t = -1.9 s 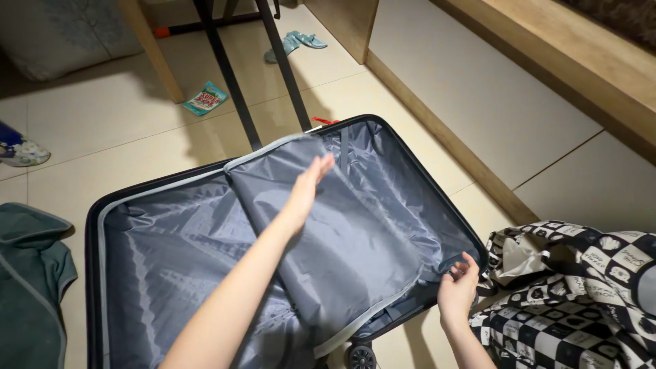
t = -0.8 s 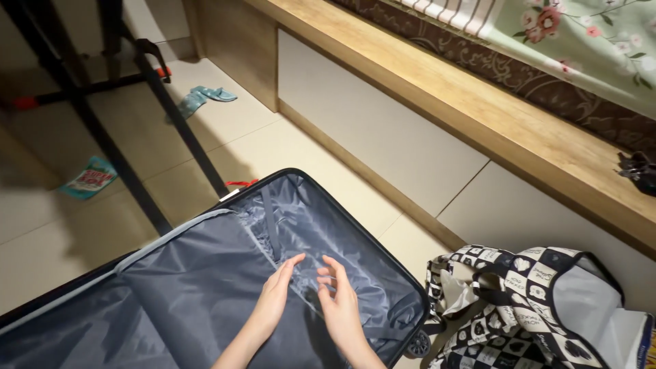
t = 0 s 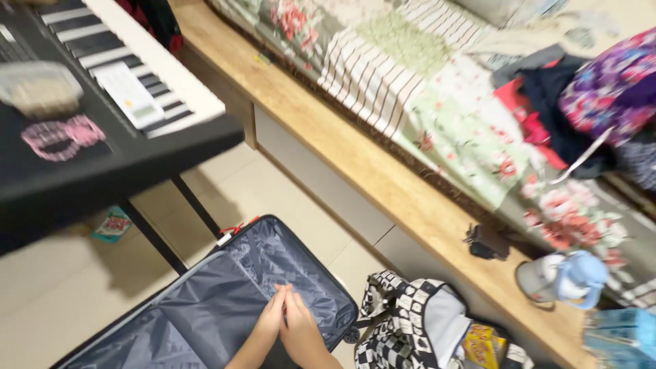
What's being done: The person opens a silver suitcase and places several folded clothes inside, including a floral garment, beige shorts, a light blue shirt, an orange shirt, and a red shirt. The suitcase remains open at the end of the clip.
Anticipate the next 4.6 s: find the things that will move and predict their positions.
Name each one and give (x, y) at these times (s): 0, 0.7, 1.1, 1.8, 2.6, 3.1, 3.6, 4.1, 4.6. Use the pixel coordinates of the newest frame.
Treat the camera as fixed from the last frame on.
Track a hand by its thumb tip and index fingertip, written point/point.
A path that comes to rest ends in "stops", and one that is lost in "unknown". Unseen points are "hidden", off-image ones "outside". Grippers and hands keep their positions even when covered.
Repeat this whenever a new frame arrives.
purple and pink floral garment: (613, 90) (613, 90) (613, 90) (613, 90) (623, 75) (437, 178) (288, 249) (206, 291) (188, 302)
left hand: (280, 286)/(293, 282) (361, 229)/(364, 235) (481, 206)/(490, 217) (620, 42)/(613, 76) (546, 86)/(539, 100) (552, 83)/outside (304, 193)/(284, 139) (164, 342)/(165, 304) (146, 340)/(147, 320)
right hand: (279, 313)/(278, 284) (375, 271)/(386, 237) (504, 251)/(509, 231) outside outside (594, 70)/(542, 59) (317, 186)/(286, 171) (183, 260)/(164, 257) (174, 319)/(162, 318)

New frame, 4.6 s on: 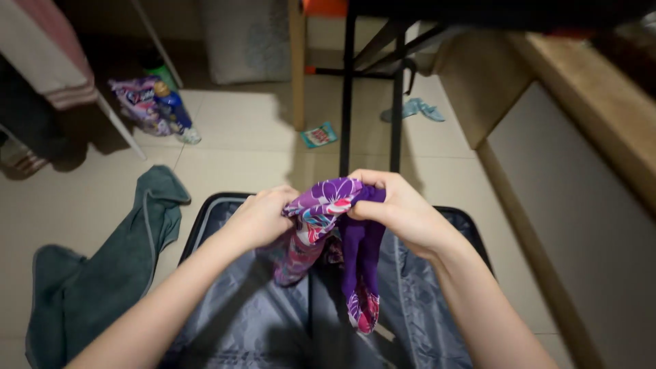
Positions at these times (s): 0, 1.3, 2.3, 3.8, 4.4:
purple and pink floral garment: (330, 231) (295, 321) (294, 322) (290, 302) (286, 312)
left hand: (293, 221)/(307, 204) (259, 323)/(250, 320) (297, 319)/(304, 302) (303, 344)/(297, 292) outside/(294, 313)
right hand: (350, 214)/(339, 202) outside (313, 319)/(306, 305) (334, 306)/(334, 272) (311, 321)/(317, 330)

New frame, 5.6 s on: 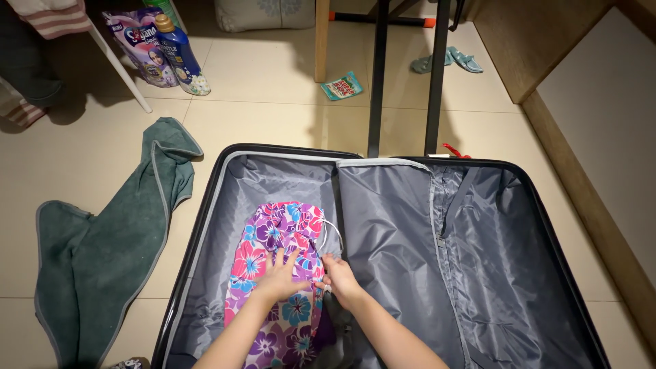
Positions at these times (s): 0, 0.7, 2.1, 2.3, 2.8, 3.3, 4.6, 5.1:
left hand: (307, 287)/(297, 249) (292, 229)/(288, 225) (301, 349)/(293, 340) (305, 368)/(297, 358) (298, 346)/(297, 288) (294, 347)/(285, 281) (253, 272)/(237, 255) (300, 313)/(296, 301)
right hand: (326, 256)/(319, 259) (317, 248)/(313, 245) (322, 259)/(320, 257) (325, 255)/(322, 252) (322, 276)/(332, 249) (325, 244)/(321, 240) (299, 235)/(299, 239) (319, 257)/(328, 242)

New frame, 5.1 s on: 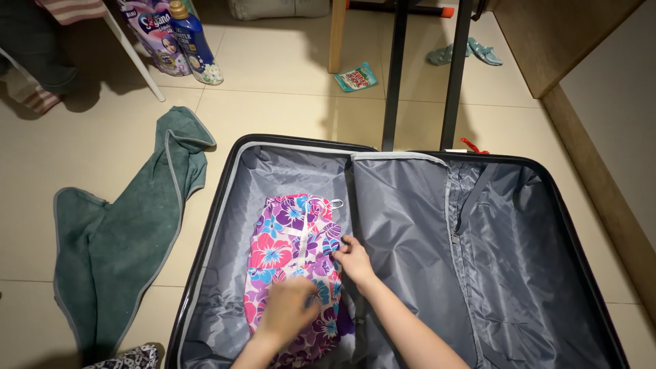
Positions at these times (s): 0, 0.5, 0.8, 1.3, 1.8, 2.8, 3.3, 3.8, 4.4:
left hand: (316, 306)/(312, 294) (334, 338)/(326, 330) (335, 354)/(327, 348) (314, 336)/(308, 283) (314, 329)/(305, 284) (259, 329)/(275, 315) (273, 330)/(284, 315) (265, 284)/(278, 285) (261, 249)/(267, 245)
right hand: (335, 252)/(343, 237) (329, 264)/(328, 261) (327, 254)/(324, 256) (336, 228)/(334, 227) (320, 247)/(321, 243) (318, 301)/(336, 286) (324, 298)/(334, 264) (353, 251)/(341, 267) (327, 276)/(341, 255)

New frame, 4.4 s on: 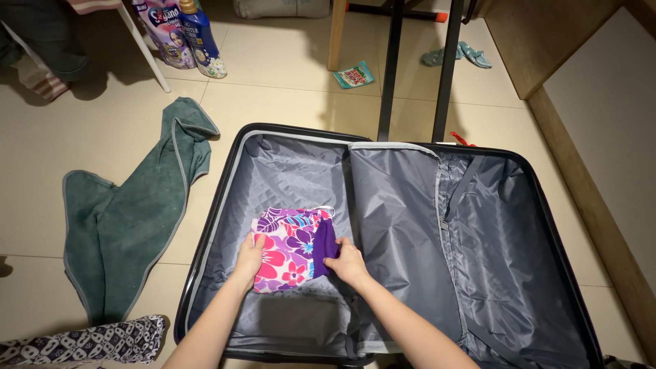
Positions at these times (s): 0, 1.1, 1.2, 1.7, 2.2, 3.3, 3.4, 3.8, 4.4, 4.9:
purple and pink floral garment: (293, 248) (294, 253) (290, 258) (265, 287) (259, 297) (254, 302) (251, 281) stops
left hand: (262, 233)/(268, 230) (278, 260)/(276, 258) (270, 262)/(272, 260) (239, 290)/(220, 262) (292, 272)/(287, 263) (296, 252)/(294, 243) (304, 237)/(301, 226) (349, 210)/(350, 203) (398, 195)/(396, 188) (552, 133)/(533, 137)
right hand: (325, 261)/(338, 241) (329, 245)/(335, 240) (324, 253)/(324, 251) (297, 298)/(303, 307) (301, 283)/(312, 264) (307, 268)/(315, 253) (320, 245)/(328, 231) (384, 214)/(388, 200) (464, 206)/(467, 194) (578, 183)/(577, 171)

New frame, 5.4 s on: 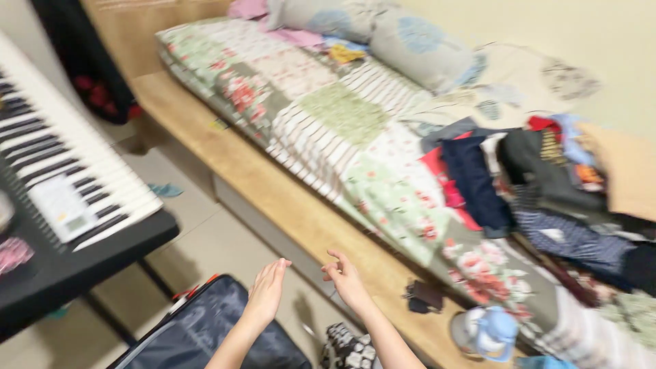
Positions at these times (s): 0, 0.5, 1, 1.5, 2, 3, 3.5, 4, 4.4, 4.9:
folded beige shorts: (625, 172) (625, 172) outside outside (377, 236) outside outside outside outside outside
left hand: (280, 265)/(288, 265) (408, 215)/(412, 223) (430, 234)/(431, 245) (443, 243)/(448, 255) (386, 237)/(409, 253) outside outside outside outside outside
right hand: (329, 266)/(329, 249) (521, 215)/(521, 204) (613, 198)/(623, 185) outside (426, 268)/(422, 258) outside outside outside outside outside

